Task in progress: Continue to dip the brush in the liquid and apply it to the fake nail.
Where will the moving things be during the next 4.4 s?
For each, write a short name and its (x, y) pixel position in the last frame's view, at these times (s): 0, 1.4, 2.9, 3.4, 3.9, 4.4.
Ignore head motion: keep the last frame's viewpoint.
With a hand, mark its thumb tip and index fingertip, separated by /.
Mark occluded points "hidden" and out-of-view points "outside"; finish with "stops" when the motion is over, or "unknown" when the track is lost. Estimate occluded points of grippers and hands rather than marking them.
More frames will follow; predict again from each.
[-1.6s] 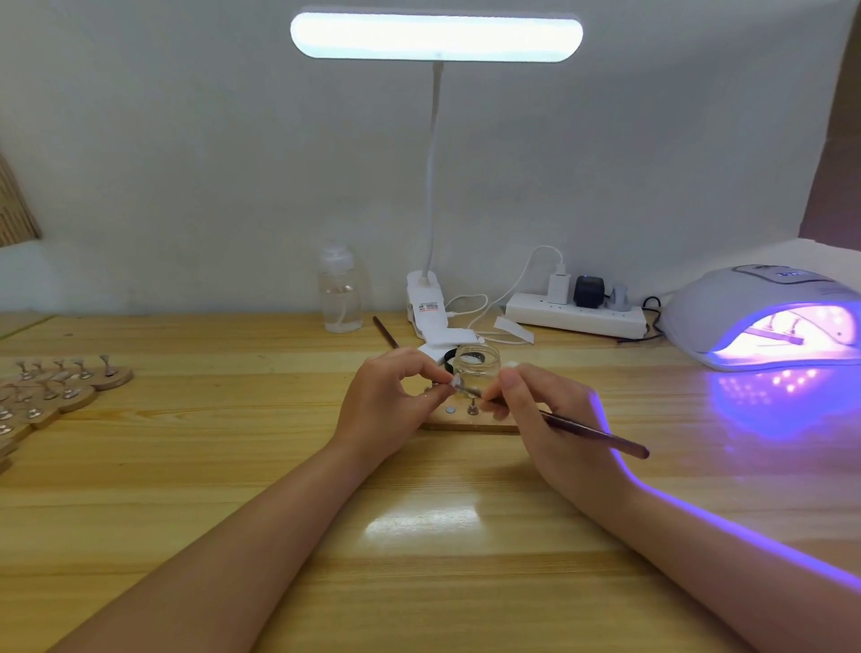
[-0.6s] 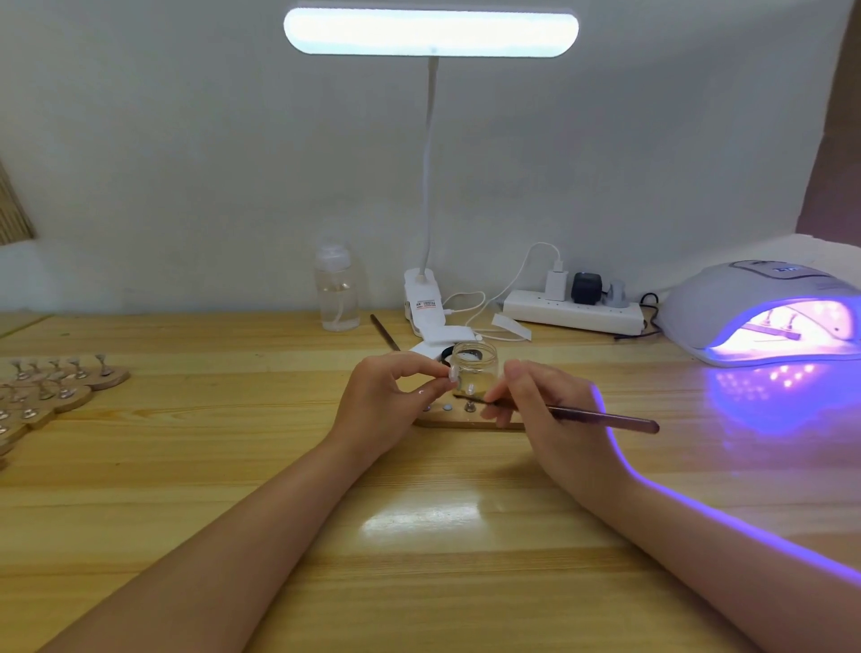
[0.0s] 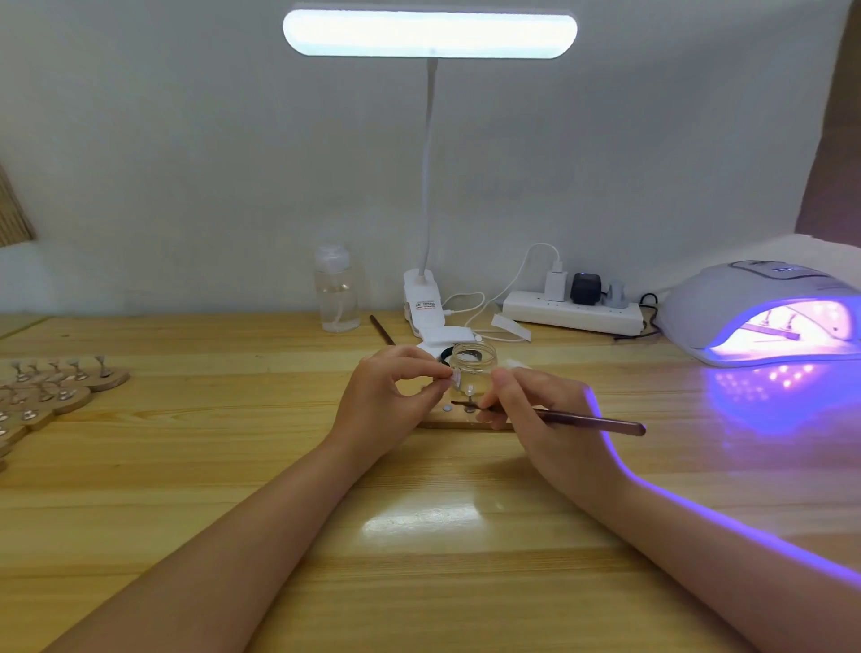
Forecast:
brown-handled nail brush: (549, 416) (552, 411) (588, 386) (577, 330) (512, 300) (517, 297)
fake nail on metal peg: (453, 377) (446, 383) (443, 398) hidden hidden hidden
fake nail on metal peg: (470, 401) (470, 401) (470, 401) (470, 401) (452, 396) (450, 394)
left hand: (452, 380)/(459, 365) (459, 386)/(461, 378) (470, 417)/(456, 385) (463, 412)/(455, 390) (469, 411)/(458, 400) (465, 411)/(456, 403)
right hand: (489, 362)/(473, 398) (498, 366)/(470, 396) (524, 339)/(520, 351) (512, 297)/(540, 326) (456, 310)/(493, 322) (465, 298)/(500, 320)

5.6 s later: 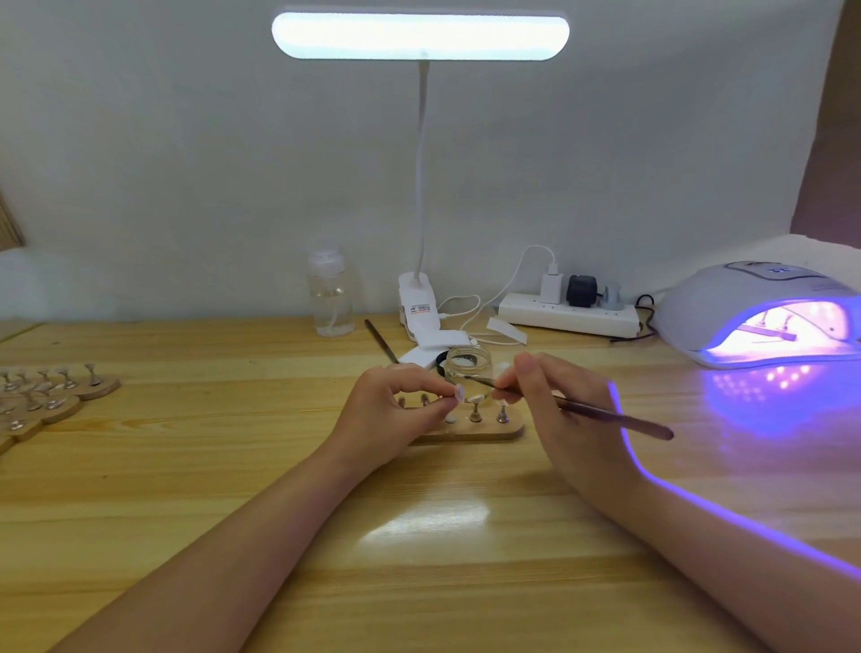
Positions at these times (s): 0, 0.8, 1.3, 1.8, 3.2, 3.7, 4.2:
brown-handled nail brush: (570, 405) (565, 415) (561, 415) (561, 410) (561, 419) (555, 418) (554, 415)
right hand: (506, 354)/(489, 383) (503, 361)/(487, 404) (501, 363)/(483, 396) (514, 360)/(484, 392) (494, 364)/(479, 400) (490, 365)/(475, 399) (503, 371)/(475, 395)

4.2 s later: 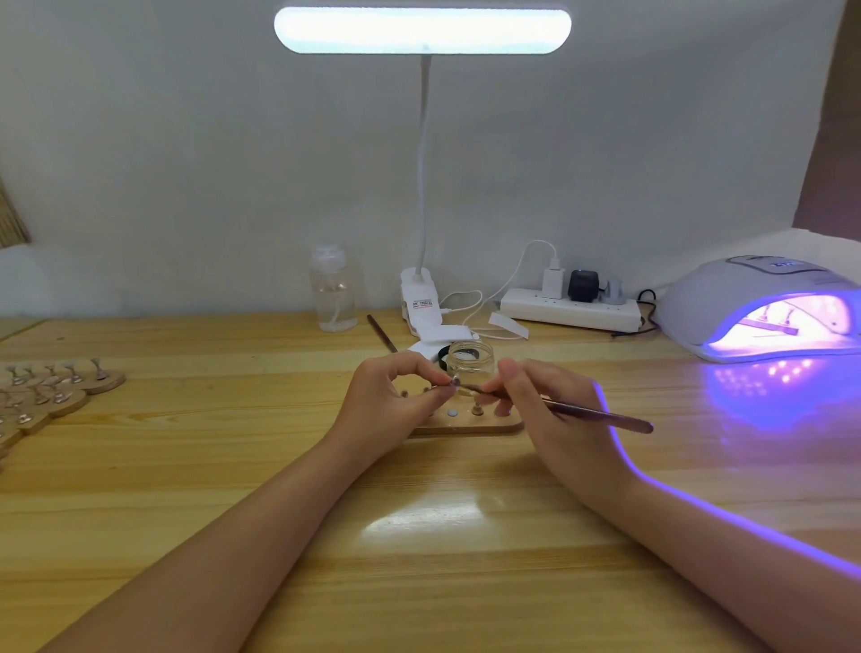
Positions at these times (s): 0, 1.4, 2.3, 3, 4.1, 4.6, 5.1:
brown-handled nail brush: (556, 407) (558, 407) (562, 405) (561, 407) (576, 393) (591, 384) (590, 385)
fake nail on metal peg: (455, 382) (457, 382) (456, 381) (456, 379) (459, 399) (441, 405) (441, 405)
left hand: (457, 388)/(453, 386) (458, 386)/(460, 383) (457, 386)/(464, 372) (460, 385)/(463, 374) (466, 407)/(464, 380) (466, 423)/(457, 375) (453, 422)/(447, 383)
right hand: (505, 363)/(477, 388) (512, 358)/(480, 385) (510, 346)/(486, 379) (512, 356)/(480, 394) (539, 341)/(500, 371) (558, 332)/(518, 361) (557, 332)/(522, 361)

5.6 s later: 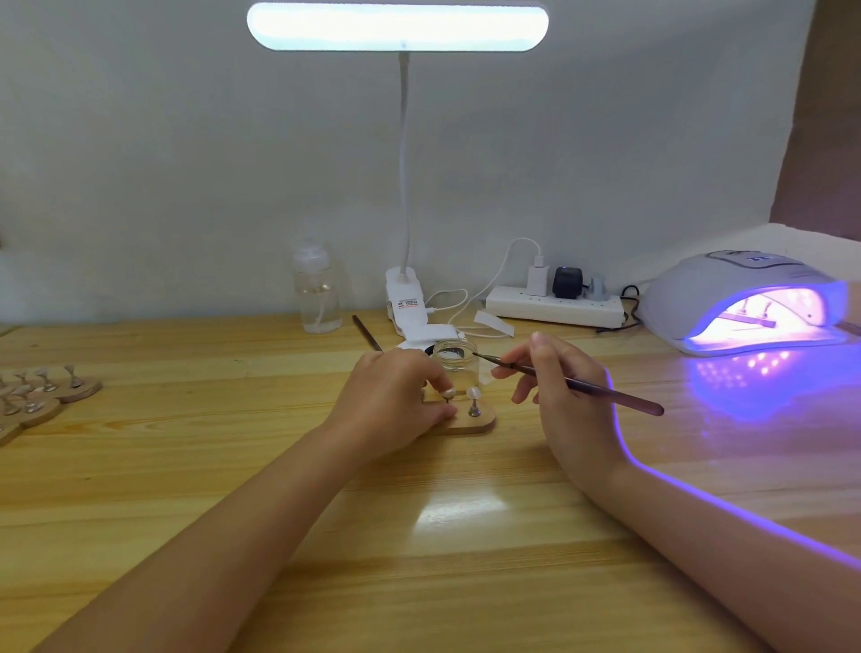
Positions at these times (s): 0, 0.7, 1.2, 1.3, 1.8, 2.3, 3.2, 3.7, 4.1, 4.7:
brown-handled nail brush: (568, 382) (576, 376) (546, 311) (521, 289) (502, 269) (483, 307) (555, 314) (520, 388) (516, 393) (514, 393)
fake nail on metal peg: (448, 400) (437, 356) (409, 345) (406, 346) (405, 350) (411, 353) (418, 355) stops
left hand: (460, 400)/(456, 385) (443, 360)/(446, 354) (408, 356)/(411, 324) (407, 355)/(411, 329) (411, 357)/(417, 336) (418, 362)/(423, 346) (420, 363)/(427, 349) stops
right hand: (533, 334)/(498, 361) (516, 331)/(509, 348) (494, 285)/(514, 315) (474, 278)/(494, 308) (463, 250)/(480, 283) (437, 308)/(467, 327) (510, 280)/(492, 301) (474, 334)/(444, 355) (472, 340)/(444, 362) (472, 340)/(445, 363)

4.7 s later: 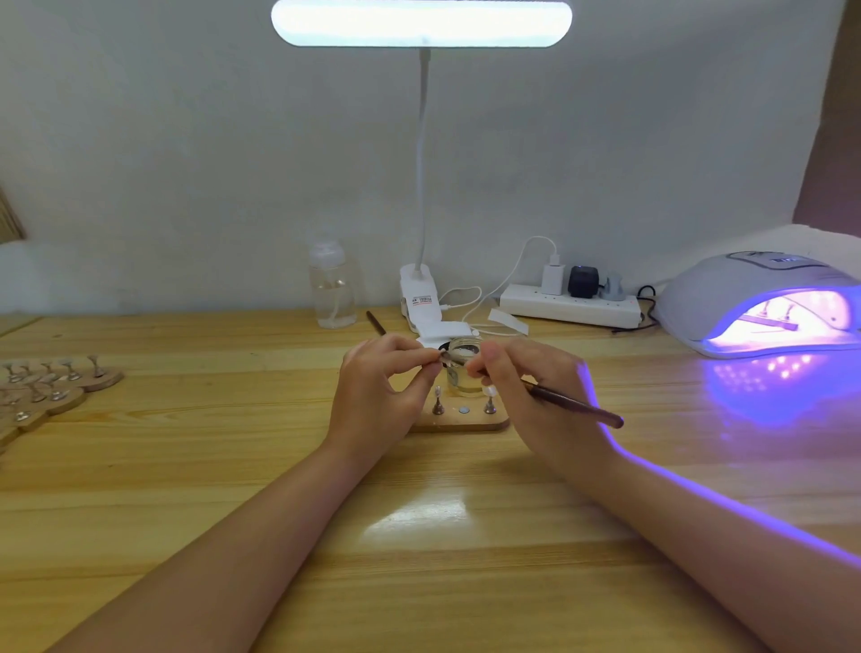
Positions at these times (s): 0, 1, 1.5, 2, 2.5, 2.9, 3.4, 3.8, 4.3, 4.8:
brown-handled nail brush: (534, 390) (546, 379) (548, 380) (545, 388) (539, 393) (541, 388) (547, 389) (537, 388) (548, 394) (554, 391)
right hand: (493, 337)/(463, 360) (501, 320)/(469, 355) (509, 325)/(469, 370) (502, 329)/(471, 355) (491, 332)/(464, 379) (493, 327)/(465, 364) (496, 324)/(468, 372) (492, 325)/(464, 363) (502, 333)/(468, 371) (502, 319)/(474, 363)

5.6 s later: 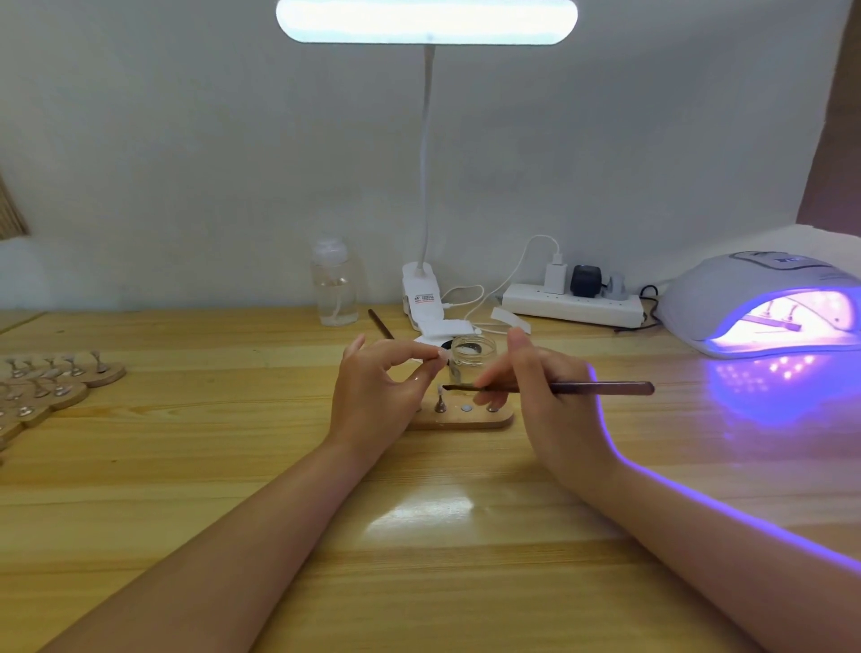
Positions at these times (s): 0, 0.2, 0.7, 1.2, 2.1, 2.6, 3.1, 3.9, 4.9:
brown-handled nail brush: (549, 388) (554, 382) (536, 392) (544, 377) (527, 385) (515, 396) (540, 390) (559, 372) (587, 321)
fake nail on metal peg: (444, 355) (445, 352) (444, 352) (447, 353) (478, 370) (466, 399) stops
fake nail on metal peg: (492, 407) (492, 407) (492, 407) (492, 407) (492, 407) (492, 407) (492, 407) (516, 366) (450, 349)
left hand: (443, 356)/(446, 350) (443, 358)/(449, 343) (440, 357)/(447, 344) (452, 363)/(453, 350) (474, 393)/(461, 326) (441, 418)/(439, 351) (441, 419)/(438, 353) (447, 418)/(446, 357) (446, 360)/(448, 357)
right hand: (507, 322)/(472, 375) (517, 325)/(484, 349) (487, 335)/(465, 361) (494, 335)/(486, 338) (471, 375)/(481, 353) (461, 396)/(466, 374) (484, 394)/(490, 371) (501, 364)/(512, 346) (554, 283)/(512, 296)

